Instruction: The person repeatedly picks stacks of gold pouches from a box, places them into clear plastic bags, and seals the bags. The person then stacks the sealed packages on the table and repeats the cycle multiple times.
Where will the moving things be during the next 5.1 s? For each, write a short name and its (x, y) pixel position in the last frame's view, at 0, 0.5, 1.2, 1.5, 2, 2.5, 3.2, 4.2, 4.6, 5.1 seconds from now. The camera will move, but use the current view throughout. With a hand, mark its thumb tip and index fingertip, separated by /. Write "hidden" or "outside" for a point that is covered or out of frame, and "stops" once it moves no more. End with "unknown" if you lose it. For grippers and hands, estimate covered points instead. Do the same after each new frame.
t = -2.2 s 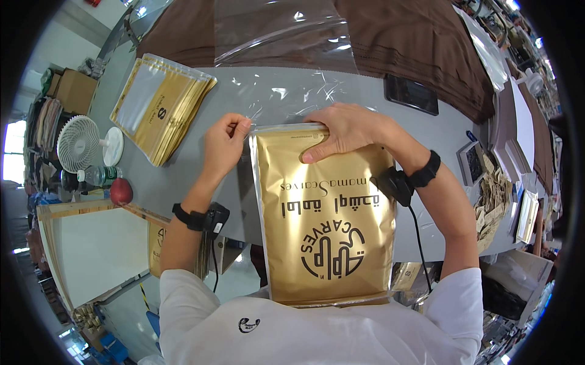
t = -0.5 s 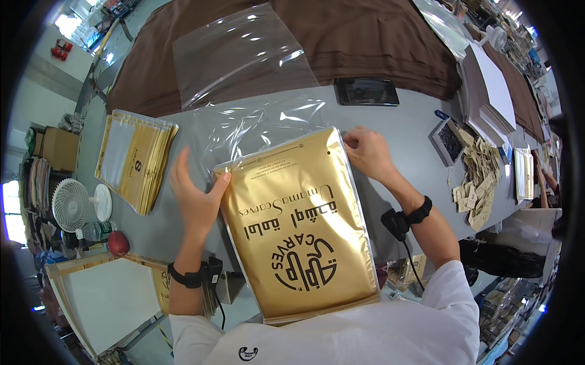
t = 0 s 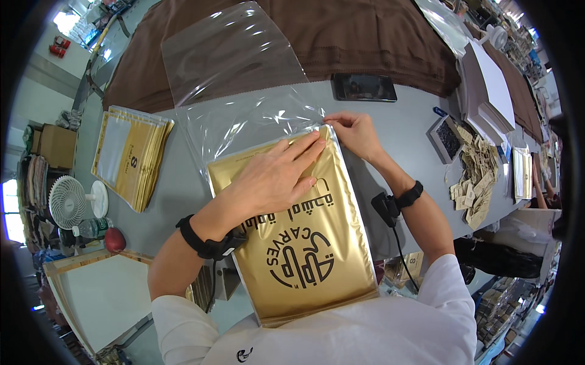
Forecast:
stack of gold pouches: (292, 228) (295, 225) (295, 226) (293, 225) (290, 234) (288, 225) (278, 204) (254, 175) stops
clear plastic bag: (242, 91) (254, 99) (266, 103) (266, 123) (279, 193) (277, 191) (268, 160) (281, 203) (281, 199) (266, 182)
left hand: (311, 180)/(319, 142) (266, 189)/(277, 160) (220, 193)/(226, 185) (220, 213)/(220, 210) (258, 302)/(265, 280) (260, 276)/(264, 256) (304, 238)/(296, 211) (273, 270)/(272, 263) (260, 262)/(275, 265) (227, 270)/(213, 259)
right hand: (329, 122)/(326, 120) (338, 140)/(344, 122) (346, 155)/(343, 152) (354, 169)/(350, 163) (357, 257)/(364, 222) (321, 285)/(306, 278) (310, 256)/(292, 249) (281, 273)/(278, 270) (286, 276)/(284, 271) (404, 257)/(403, 249)

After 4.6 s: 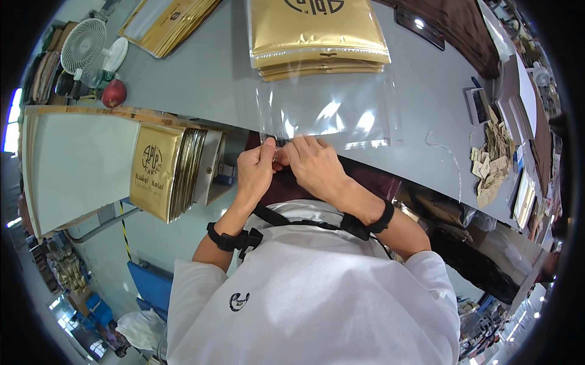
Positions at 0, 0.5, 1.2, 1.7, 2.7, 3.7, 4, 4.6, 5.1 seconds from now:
stack of gold pouches: (317, 32) (317, 32) (315, 32) (314, 29) (312, 30) (440, 261) (425, 249) hidden hidden
clear plastic bag: (322, 78) (313, 55) (312, 38) (312, 35) (310, 32) (433, 257) (422, 247) hidden hidden
thin adhesive backing strip: (343, 146) hidden hidden hidden hidden hidden (406, 216) hidden hidden
left hand: (273, 139)/(285, 154) (231, 138)/(223, 118) (227, 80)/(236, 83) (227, 53)/(235, 67) (265, 76)/(255, 71) (408, 245)/(435, 222) (382, 210)/(399, 201) (195, 172)/(201, 173) (164, 178)/(174, 173)
right hand: (295, 165)/(297, 157) (419, 194)/(420, 185) (396, 81)/(384, 87) (407, 49)/(398, 53) (356, 49)/(363, 55) (415, 295)/(418, 293) (408, 274)/(406, 272) (357, 149)/(355, 145) (346, 138)/(341, 132)

